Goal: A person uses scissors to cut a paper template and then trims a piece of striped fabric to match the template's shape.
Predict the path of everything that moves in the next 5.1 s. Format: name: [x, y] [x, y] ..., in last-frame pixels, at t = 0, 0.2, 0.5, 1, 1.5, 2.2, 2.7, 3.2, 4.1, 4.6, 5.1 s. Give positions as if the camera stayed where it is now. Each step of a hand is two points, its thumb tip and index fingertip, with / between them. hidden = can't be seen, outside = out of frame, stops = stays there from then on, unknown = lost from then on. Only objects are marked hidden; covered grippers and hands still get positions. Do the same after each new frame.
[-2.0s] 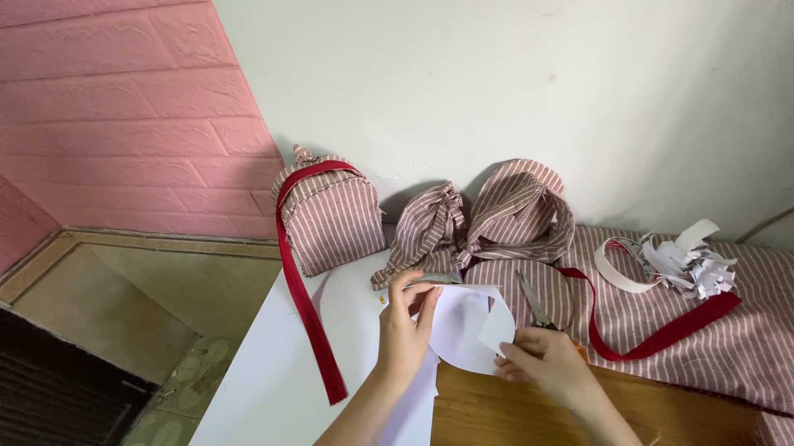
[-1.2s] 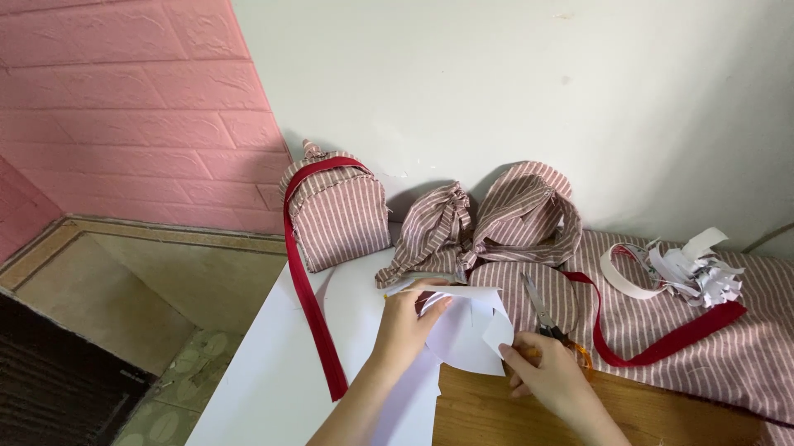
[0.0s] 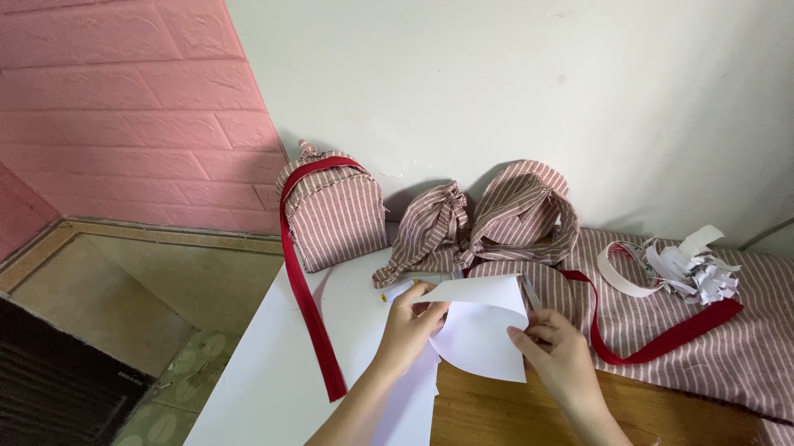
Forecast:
white paper sheet with cutouts: [481, 327] [484, 329] [483, 333] [522, 292] [506, 299] [491, 320] [486, 323] [482, 329] [474, 328] [474, 330] [472, 335]
left hand: [449, 299]/[450, 301] [454, 297]/[449, 293] [457, 297]/[453, 284] [487, 345]/[461, 270] [492, 349]/[462, 270] [445, 290]/[450, 279] [437, 286]/[455, 283] [447, 297]/[461, 289] [438, 290]/[449, 284] [441, 295]/[447, 302] [438, 308]/[444, 307]
right hand: [512, 333]/[522, 321] [512, 331]/[538, 309] [514, 334]/[511, 320] [543, 317]/[545, 310] [524, 322]/[523, 310] [522, 327]/[522, 314] [513, 330]/[511, 313] [510, 332]/[508, 318] [505, 336]/[505, 329] [503, 335]/[504, 331] [500, 339]/[498, 328]

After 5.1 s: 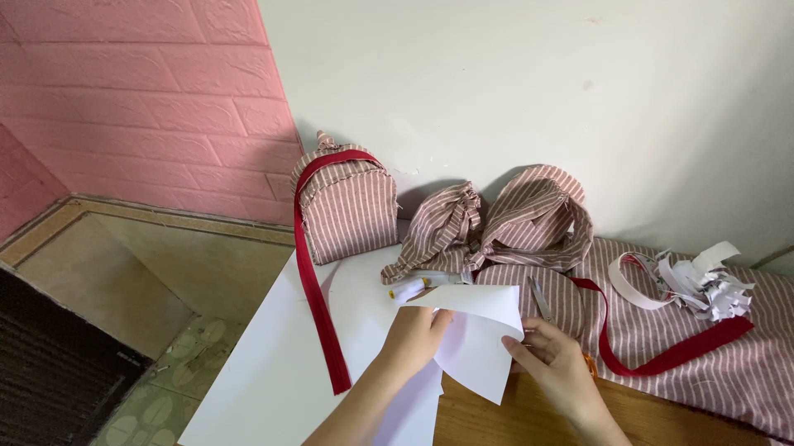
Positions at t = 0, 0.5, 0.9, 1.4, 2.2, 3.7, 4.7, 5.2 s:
white paper sheet with cutouts: [480, 337] [479, 337] [482, 337] [485, 334] [486, 335] [513, 327] [511, 321] [515, 319]
left hand: [447, 308]/[453, 307] [444, 311]/[449, 305] [456, 309]/[462, 304] [456, 308]/[450, 294] [460, 295]/[469, 287] [457, 300]/[471, 287] [519, 376]/[494, 300] [511, 361]/[493, 291]
right hand: [508, 343]/[507, 332] [507, 345]/[508, 324] [508, 342]/[511, 329] [517, 336]/[515, 320] [515, 337]/[511, 324] [520, 340]/[523, 323] [507, 337]/[513, 305] [517, 333]/[527, 305]

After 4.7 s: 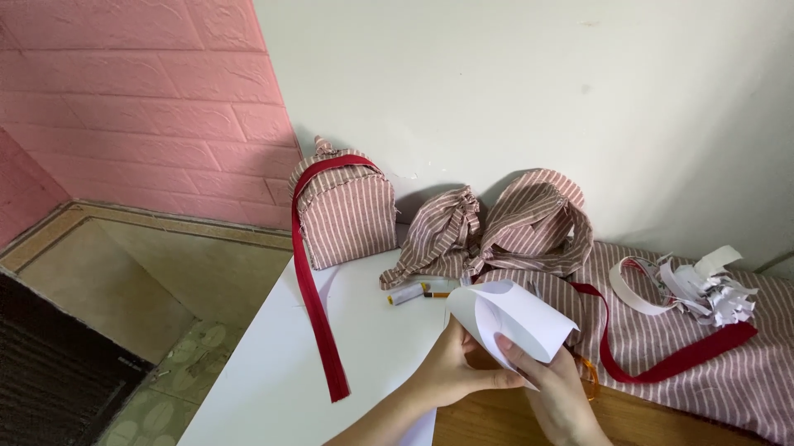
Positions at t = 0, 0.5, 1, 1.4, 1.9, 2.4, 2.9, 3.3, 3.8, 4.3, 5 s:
white paper sheet with cutouts: [509, 325] [512, 323] [510, 322] [510, 322] [510, 321] [510, 320] [500, 301] [503, 268] [503, 271] [537, 292] [557, 280]
left hand: [517, 381]/[492, 303] [508, 365]/[490, 295] [489, 333]/[494, 298] [486, 331]/[491, 298] [485, 330]/[488, 295] [486, 330]/[479, 286] [481, 324]/[481, 307] [453, 305]/[458, 297] [451, 299]/[452, 292] [465, 301]/[466, 284] [468, 300]/[476, 289]
right hand: [505, 341]/[512, 308] [515, 337]/[526, 309] [519, 332]/[526, 308] [521, 330]/[524, 310] [522, 330]/[527, 310] [523, 329]/[527, 309] [532, 327]/[539, 323] [607, 307]/[573, 284] [588, 307]/[566, 288] [537, 319]/[535, 366] [553, 311]/[545, 325]

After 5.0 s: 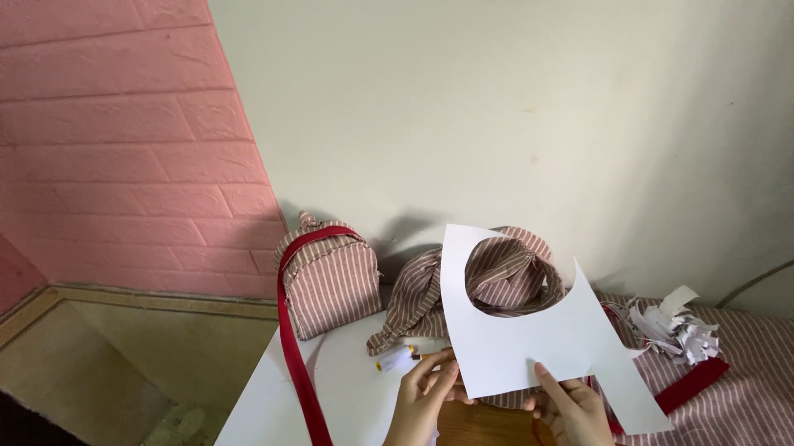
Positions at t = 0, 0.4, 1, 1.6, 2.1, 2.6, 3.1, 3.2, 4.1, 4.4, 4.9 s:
white paper sheet with cutouts: [533, 339] [534, 342] [535, 361] [575, 379] outside outside [735, 389] stops
orange-handled scissors: [541, 429] [541, 429] [541, 429] [541, 429] [541, 429] [541, 429] [541, 429] [541, 429] [529, 398] [571, 370] [592, 391]
round striped fabric piece: [512, 377] [512, 377] [512, 377] [512, 377] [512, 377] [512, 377] [512, 377] [512, 377] [512, 377] [505, 355] [498, 370]
left hand: [456, 364]/[463, 350] [450, 358]/[458, 359] [440, 349]/[442, 349] [447, 354]/[460, 355] [448, 356]/[473, 360] [446, 354]/[470, 362] [453, 355]/[475, 365] [455, 359]/[473, 364] [491, 394]/[485, 376] [472, 382]/[472, 356] [438, 369]/[431, 369]
right hand: [540, 366]/[534, 381] [552, 362]/[558, 386] [567, 382]/[563, 371] [599, 384]/[592, 380] outside outside [701, 408]/[675, 400] [581, 427]/[583, 430] [543, 418]/[550, 395] [575, 399]/[605, 340] [572, 384]/[579, 374]

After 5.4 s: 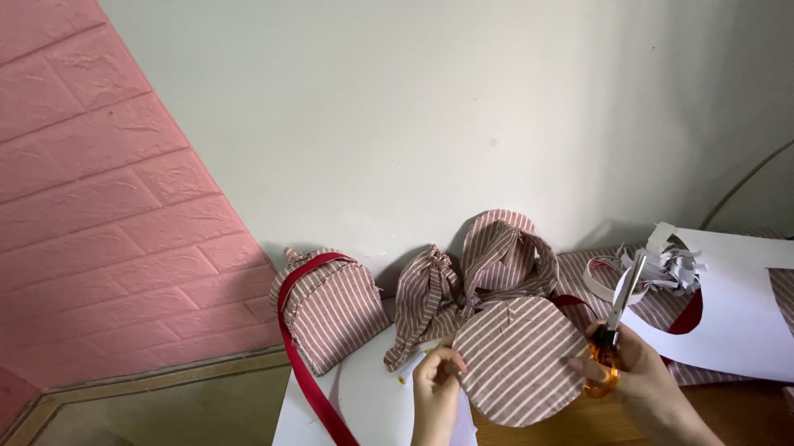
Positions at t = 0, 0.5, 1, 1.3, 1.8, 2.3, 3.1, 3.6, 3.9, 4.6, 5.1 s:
orange-handled scissors: [604, 337] [579, 354] [578, 355] [580, 359] [615, 337] [598, 347] [597, 349] [610, 340] [597, 347] [614, 338] [658, 325]
round striped fabric piece: [520, 361] [510, 383] [510, 384] [513, 392] [530, 355] [521, 378] [523, 378] [530, 364] [524, 378] [532, 357] [562, 325]
left hand: [459, 380]/[461, 371] [489, 362]/[477, 348] [465, 356]/[465, 356] [472, 357]/[466, 351] [491, 366]/[477, 359] [435, 348]/[424, 329] [494, 370]/[485, 368] [487, 366]/[483, 367] [493, 368]/[482, 361] [480, 365]/[481, 363] [491, 369]/[482, 370]
right hand: [575, 366]/[585, 336] [555, 389]/[560, 348] [558, 390]/[561, 346] [560, 396]/[559, 349] [581, 359]/[596, 332] [572, 375]/[578, 339] [570, 378]/[578, 339] [579, 364]/[589, 334] [570, 373]/[578, 342] [581, 359]/[592, 330] [621, 334]/[637, 311]

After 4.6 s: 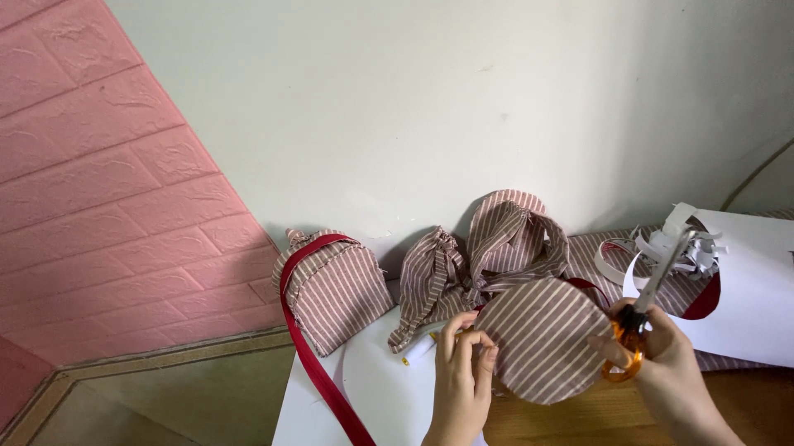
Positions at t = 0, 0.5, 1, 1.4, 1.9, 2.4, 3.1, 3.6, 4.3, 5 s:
orange-handled scissors: [631, 321] [680, 307] [637, 314] [635, 315] [618, 321] [646, 312] [625, 317] [624, 318] [627, 315] [635, 319]
round striped fabric piece: [543, 339] [576, 307] [539, 323] [528, 347] [532, 363] [529, 358] [525, 355] [525, 355] [522, 349] [533, 329]
left hand: [490, 347]/[490, 345] [501, 351]/[492, 352] [495, 351]/[492, 327] [476, 336]/[469, 309] [474, 334]/[471, 308] [470, 333]/[468, 307] [466, 332]/[462, 307] [465, 333]/[459, 307] [460, 332]/[454, 308] [506, 358]/[501, 330]
right hand: [595, 341]/[607, 312] [638, 317]/[656, 293] [597, 333]/[609, 310] [607, 331]/[624, 313] [593, 343]/[604, 319] [616, 326]/[634, 304] [596, 336]/[608, 314] [595, 337]/[608, 314] [599, 330]/[609, 310] [601, 331]/[618, 312]

